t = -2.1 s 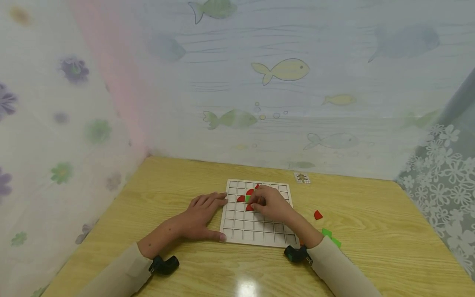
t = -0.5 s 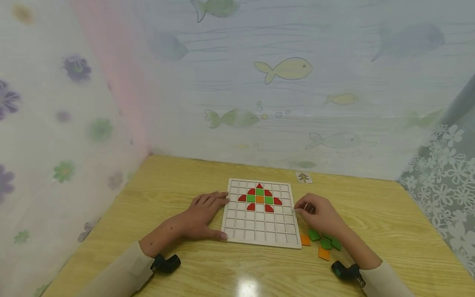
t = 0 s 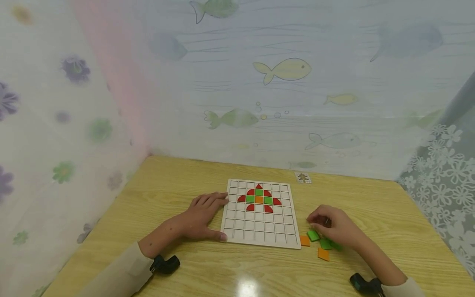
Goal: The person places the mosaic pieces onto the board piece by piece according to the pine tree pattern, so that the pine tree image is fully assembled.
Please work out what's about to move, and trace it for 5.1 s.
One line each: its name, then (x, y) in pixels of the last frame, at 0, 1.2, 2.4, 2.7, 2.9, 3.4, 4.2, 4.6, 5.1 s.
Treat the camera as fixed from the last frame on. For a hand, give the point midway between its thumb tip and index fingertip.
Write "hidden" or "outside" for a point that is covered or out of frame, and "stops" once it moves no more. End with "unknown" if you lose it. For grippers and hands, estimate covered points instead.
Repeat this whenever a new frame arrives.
green square tile: (313, 235) (312, 233) (287, 215) (280, 209) (276, 206) (273, 202) (259, 205) stops
right hand: (307, 222) (307, 227) (283, 212) (276, 207) (273, 203) (269, 199) (257, 203) (258, 205) (260, 206)

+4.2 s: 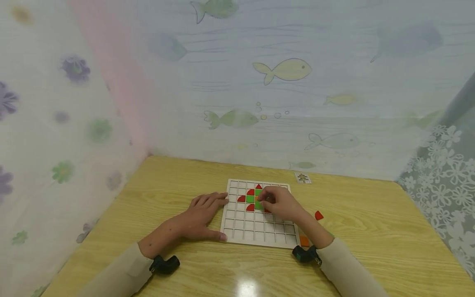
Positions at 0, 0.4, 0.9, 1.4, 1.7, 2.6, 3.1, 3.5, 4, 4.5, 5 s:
right hand: (257, 203) (257, 206) (260, 206) (271, 209) (279, 213) (288, 217) (294, 222) (303, 226) (311, 236) (315, 240) (317, 230)

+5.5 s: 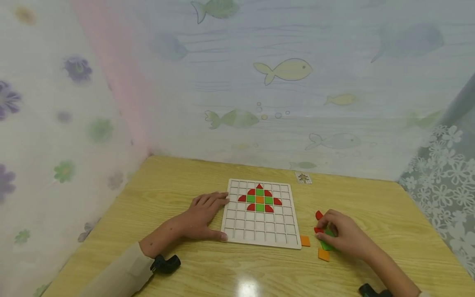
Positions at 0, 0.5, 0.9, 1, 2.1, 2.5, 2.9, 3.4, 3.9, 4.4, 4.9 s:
red quarter-circle tile: (318, 230) (330, 233) (341, 235) (341, 234) (333, 235) (325, 228) (307, 227) (291, 218) (280, 214) (279, 217) (279, 218)
green square tile: (329, 233) hidden hidden hidden hidden hidden hidden hidden (348, 234) stops
right hand: (314, 232) (318, 232) (326, 234) (328, 234) (327, 235) (319, 230) (304, 225) (287, 219) (279, 215) (276, 215) (280, 213)

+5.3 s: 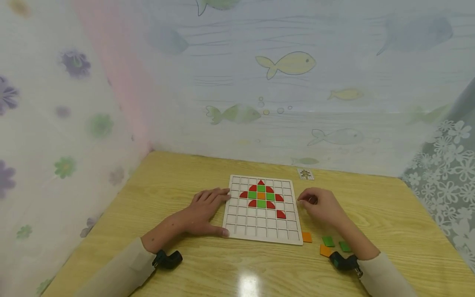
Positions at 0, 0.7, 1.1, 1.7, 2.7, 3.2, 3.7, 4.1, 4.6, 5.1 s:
red quarter-circle tile: hidden (320, 211) (320, 210) (320, 210) (313, 207) (286, 206) (265, 205) (248, 206) (243, 208) (242, 210)
right hand: (297, 202) (316, 209) (318, 211) (315, 211) (309, 206) (283, 205) (262, 204) (247, 205) (241, 207) (239, 208)

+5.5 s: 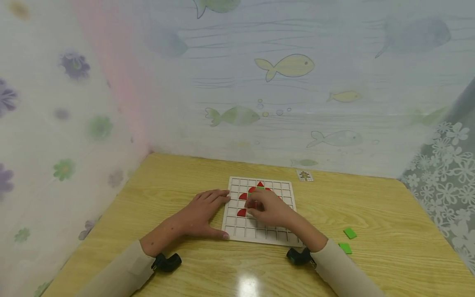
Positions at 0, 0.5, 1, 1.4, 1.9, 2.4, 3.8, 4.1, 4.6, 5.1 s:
green square tile: (328, 243) (328, 243) (328, 243) hidden hidden hidden (325, 238) (324, 236) (308, 226) (287, 217)
right hand: (245, 210) (270, 213) (293, 221) (302, 235) (303, 240) (306, 238) (324, 239) (322, 237) (308, 226) (288, 218)

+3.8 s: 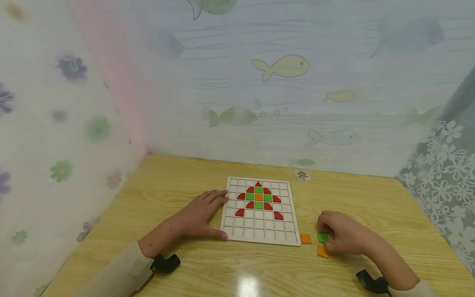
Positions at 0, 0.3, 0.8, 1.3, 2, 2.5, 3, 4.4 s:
green square tile: (323, 237) (321, 235) (306, 224) (285, 216) (269, 214) stops
right hand: (321, 238) (320, 235) (306, 225) (286, 217) (269, 214) (268, 214) (271, 215) (337, 228)

